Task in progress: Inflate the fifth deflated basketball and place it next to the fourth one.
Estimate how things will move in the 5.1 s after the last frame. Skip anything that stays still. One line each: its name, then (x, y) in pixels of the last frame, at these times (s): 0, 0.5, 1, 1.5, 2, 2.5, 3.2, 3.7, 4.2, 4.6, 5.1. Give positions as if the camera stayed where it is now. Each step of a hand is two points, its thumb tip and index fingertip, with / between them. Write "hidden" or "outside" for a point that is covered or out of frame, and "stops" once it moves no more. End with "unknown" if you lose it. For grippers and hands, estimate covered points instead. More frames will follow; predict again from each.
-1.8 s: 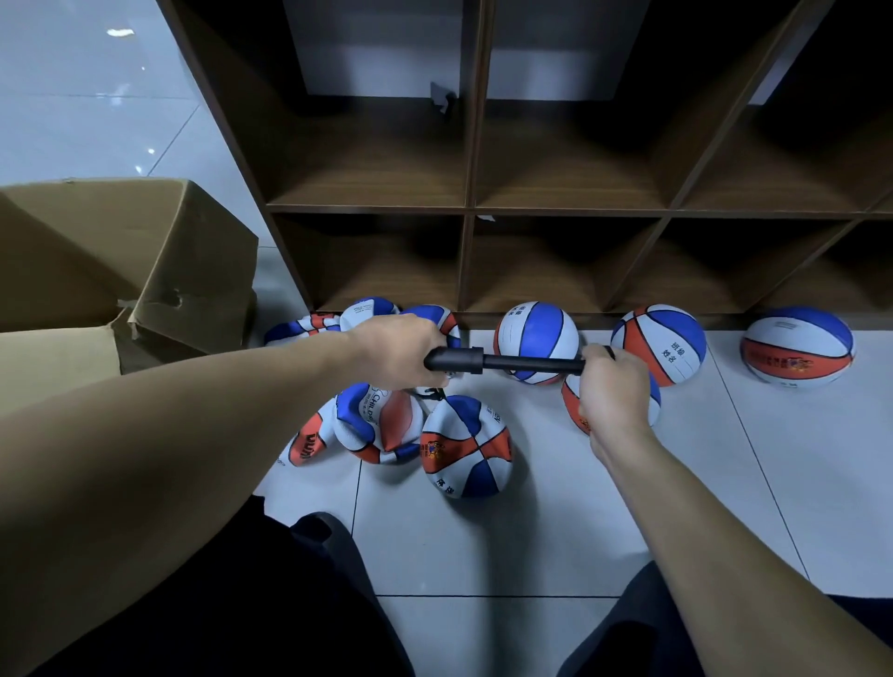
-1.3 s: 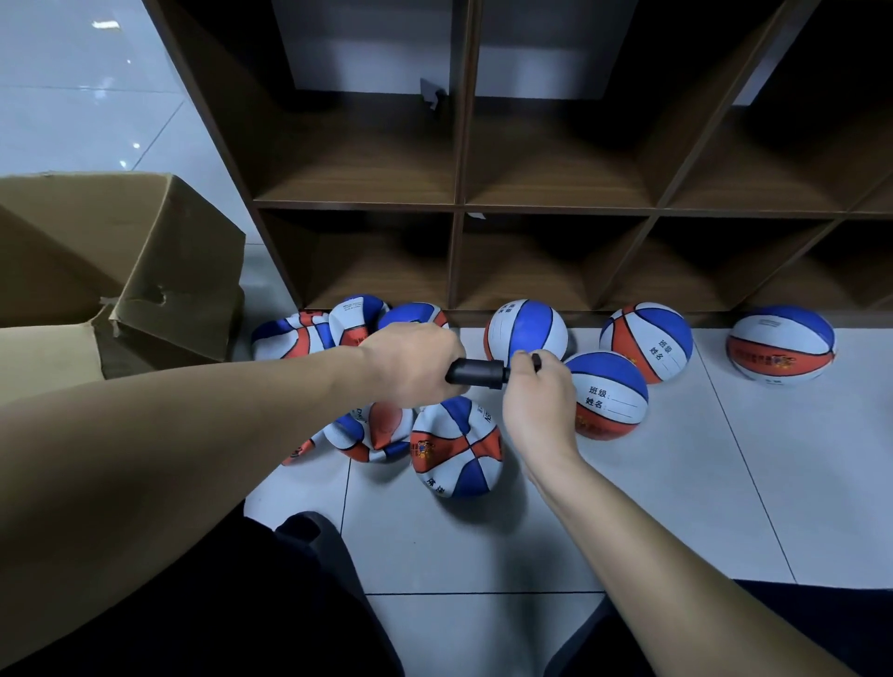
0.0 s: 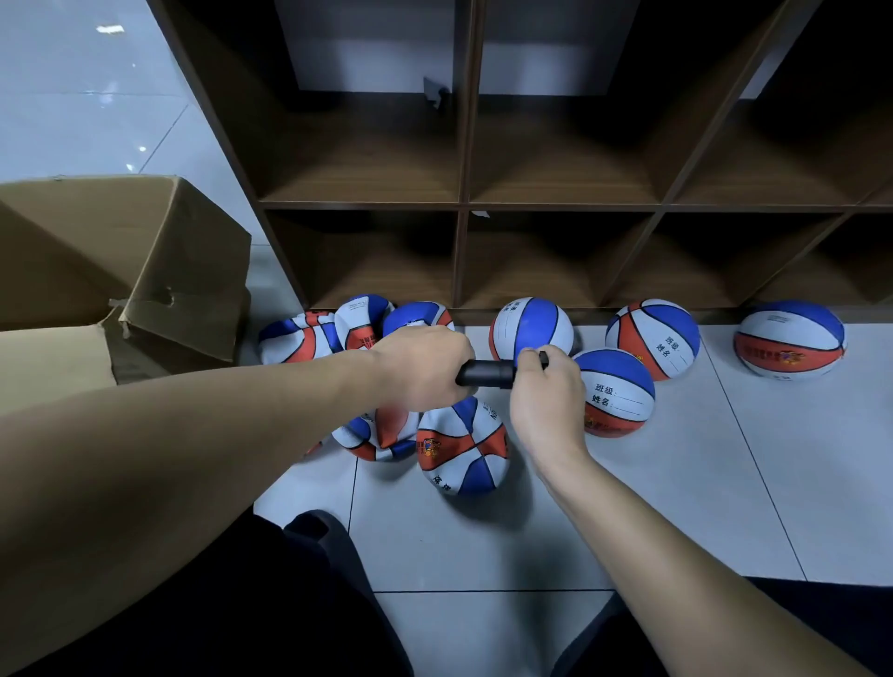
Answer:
black hand pump: (488, 373) (479, 364) (473, 362) (487, 373) (468, 349) (489, 364) (474, 362) (483, 362) (489, 373) (457, 359) (484, 369)
left hand: (463, 380)/(445, 383) (453, 379)/(433, 376) (448, 370)/(427, 372) (464, 381)/(445, 383) (447, 367)/(428, 364) (454, 370)/(441, 375) (449, 376)/(434, 373) (455, 370)/(438, 372) (470, 380)/(450, 383) (435, 373)/(422, 370) (458, 380)/(438, 381)
right hand: (536, 354)/(533, 379) (555, 355)/(553, 377) (570, 350)/(567, 368) (528, 354)/(526, 379) (584, 340)/(571, 356) (549, 349)/(546, 372) (565, 358)/(566, 376) (564, 352)/(559, 372) (531, 355)/(528, 380) (578, 356)/(574, 378) (559, 357)/(552, 379)

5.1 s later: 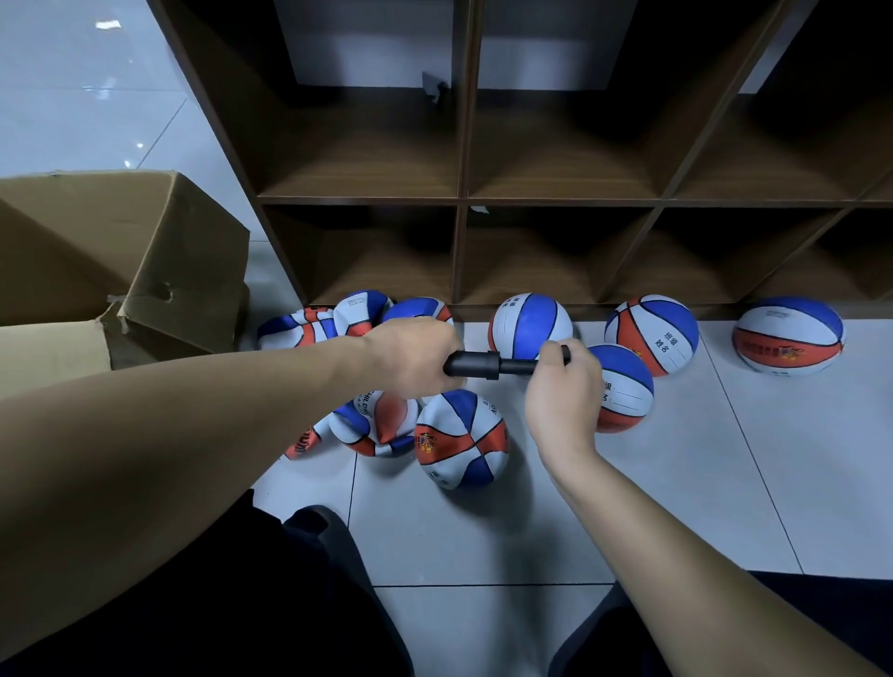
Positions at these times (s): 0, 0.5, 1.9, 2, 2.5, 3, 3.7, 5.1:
black hand pump: (483, 364) (487, 367) (486, 363) (476, 363) (473, 357) (486, 363) (465, 352) (459, 352)
left hand: (456, 375)/(437, 376) (474, 380)/(450, 379) (461, 373)/(442, 373) (451, 377)/(432, 374) (450, 369)/(431, 369) (470, 373)/(451, 374) (443, 366)/(426, 365) (435, 365)/(418, 362)
right hand: (557, 352)/(551, 373) (529, 346)/(528, 372) (527, 346)/(526, 371) (543, 353)/(544, 374) (565, 346)/(560, 366) (528, 343)/(525, 368) (583, 340)/(573, 353) (583, 346)/(580, 364)

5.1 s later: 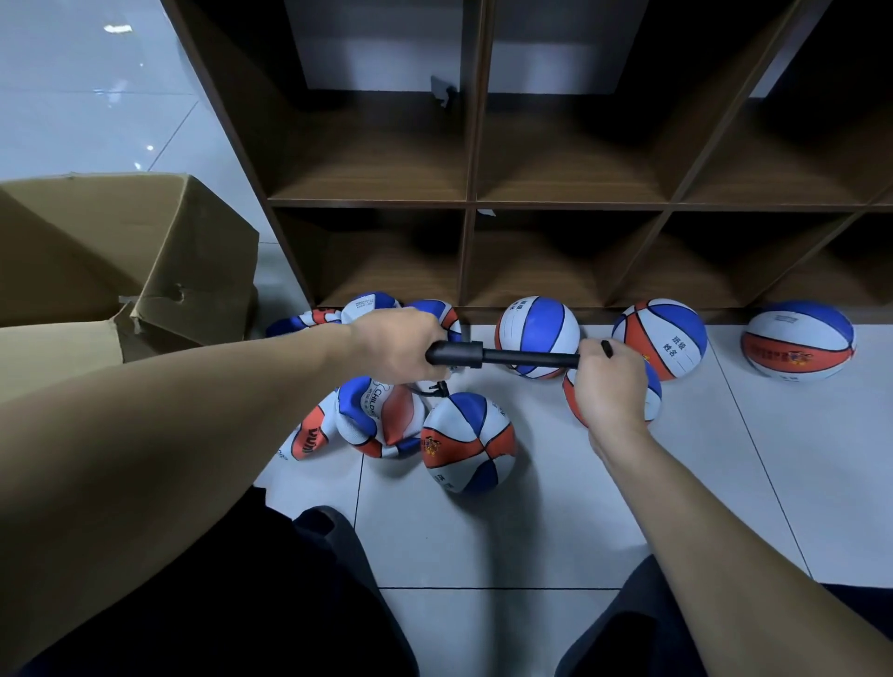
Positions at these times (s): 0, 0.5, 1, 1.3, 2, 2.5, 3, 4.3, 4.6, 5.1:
black hand pump: (467, 355) (496, 368) (497, 365) (463, 355) (498, 367) (477, 358) (483, 360) (481, 358) (497, 362) (496, 364)
left hand: (444, 368)/(427, 365) (470, 375)/(451, 379) (471, 375)/(453, 376) (441, 369)/(425, 369) (479, 378)/(462, 380) (452, 374)/(437, 372) (459, 367)/(439, 367) (459, 370)/(439, 370) (475, 370)/(454, 373) (470, 377)/(452, 376)
right hand: (592, 349)/(589, 368) (550, 352)/(546, 376) (537, 350)/(538, 375) (578, 344)/(577, 360) (540, 346)/(535, 371) (561, 350)/(564, 372) (569, 348)/(560, 371) (583, 340)/(577, 362) (542, 338)/(544, 367) (540, 348)/(541, 374)

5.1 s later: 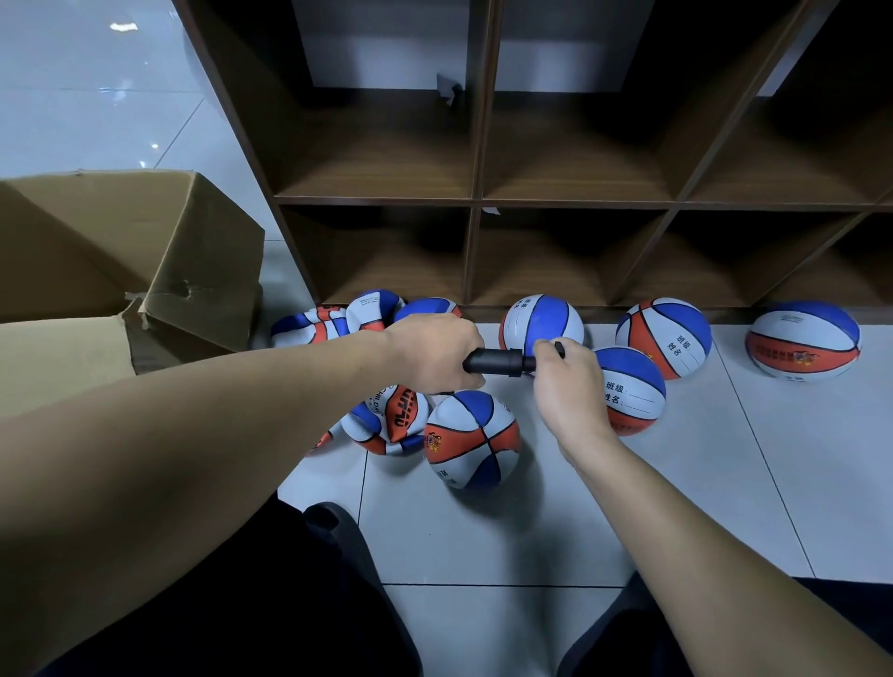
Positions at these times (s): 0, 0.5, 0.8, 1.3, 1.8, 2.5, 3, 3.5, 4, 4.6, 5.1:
black hand pump: (501, 362) (474, 360) (495, 370) (495, 372) (473, 356) (497, 367) (481, 357) (483, 357) (494, 369) (474, 356) (501, 368)
left hand: (475, 375)/(457, 373) (451, 366)/(435, 368) (465, 372)/(451, 376) (475, 382)/(460, 382) (447, 370)/(432, 365) (482, 373)/(461, 375) (459, 379)/(439, 373) (462, 371)/(443, 368) (479, 381)/(460, 381) (455, 370)/(437, 367) (484, 370)/(463, 376)
right hand: (545, 345)/(546, 371) (586, 355)/(584, 373) (555, 360)/(553, 381) (533, 353)/(527, 378) (599, 350)/(596, 366) (540, 343)/(535, 373) (572, 344)/(573, 365) (577, 346)/(574, 366) (535, 347)/(530, 372) (600, 349)/(596, 363) (545, 349)/(540, 374)

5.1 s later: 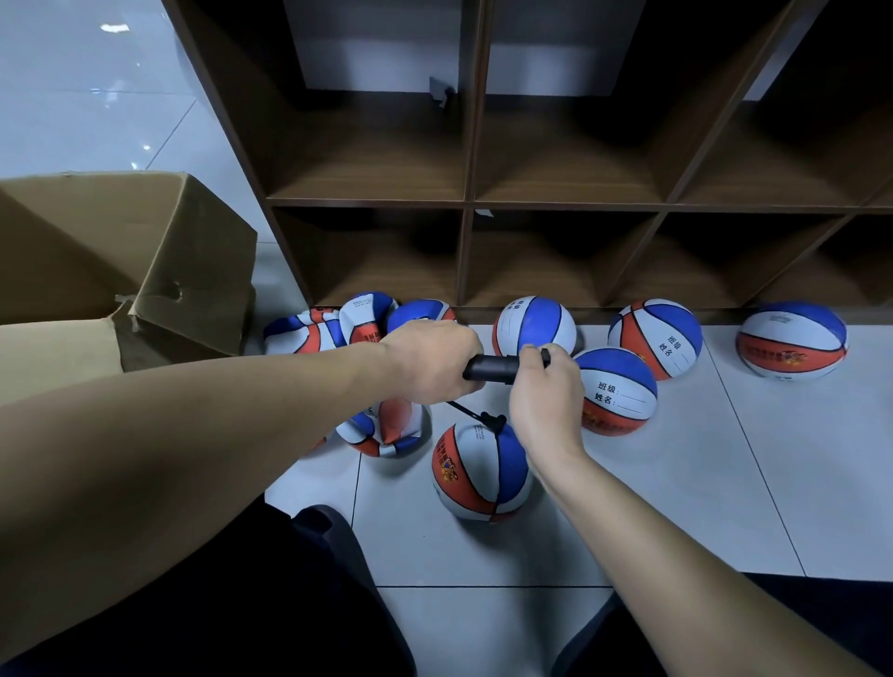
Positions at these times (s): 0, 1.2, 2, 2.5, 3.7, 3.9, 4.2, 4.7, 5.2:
black hand pump: (494, 368) (496, 361) (472, 350) (495, 362) (483, 362) (483, 371) (477, 374) (453, 373) (462, 401)
left hand: (477, 371)/(456, 377) (474, 362)/(455, 370) (450, 365)/(433, 365) (475, 364)/(455, 369) (463, 367)/(446, 370) (465, 373)/(446, 377) (460, 383)/(441, 384) (442, 390)/(420, 387) (473, 423)/(446, 441)
right hand: (537, 350)/(532, 375) (551, 340)/(543, 363) (596, 347)/(599, 363) (548, 347)/(541, 369) (560, 344)/(552, 368) (522, 344)/(515, 375) (511, 346)/(510, 378) (511, 463)/(504, 415) (490, 480)/(486, 424)

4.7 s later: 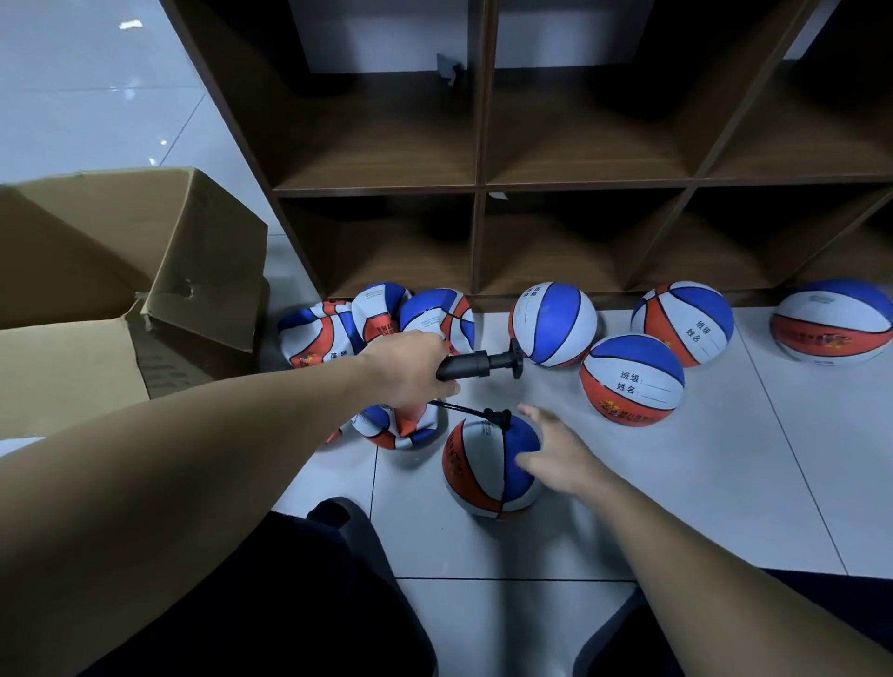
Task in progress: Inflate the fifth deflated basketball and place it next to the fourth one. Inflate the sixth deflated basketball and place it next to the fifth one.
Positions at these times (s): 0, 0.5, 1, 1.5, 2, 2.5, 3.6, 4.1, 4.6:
black hand pump: (466, 366) (477, 394) (485, 399) (490, 403) (524, 263) (742, 271) (533, 247) (345, 278) (313, 274)
red, white and blue basketball: (493, 465) (491, 465) (479, 463) (478, 469) (543, 453) (830, 365) (780, 384) stops
red, white and blue basketball: (398, 422) (398, 422) (398, 422) (398, 422) (398, 422) (398, 422) (398, 422) (398, 422) (390, 405)
left hand: (456, 384)/(433, 381) (488, 416)/(461, 434) (492, 425)/(468, 427) (477, 424)/(475, 420) (519, 313)/(497, 303) (732, 310)/(703, 304) (541, 282)/(512, 280) (349, 310)/(316, 308) (312, 304)/(285, 305)
right hand: (528, 457)/(521, 408) (506, 475)/(502, 417) (483, 493)/(491, 418) (457, 510)/(484, 419) (534, 495)/(536, 410) (829, 383)/(868, 286) (702, 325)/(692, 276) (435, 396)/(423, 355) (381, 396)/(364, 355)

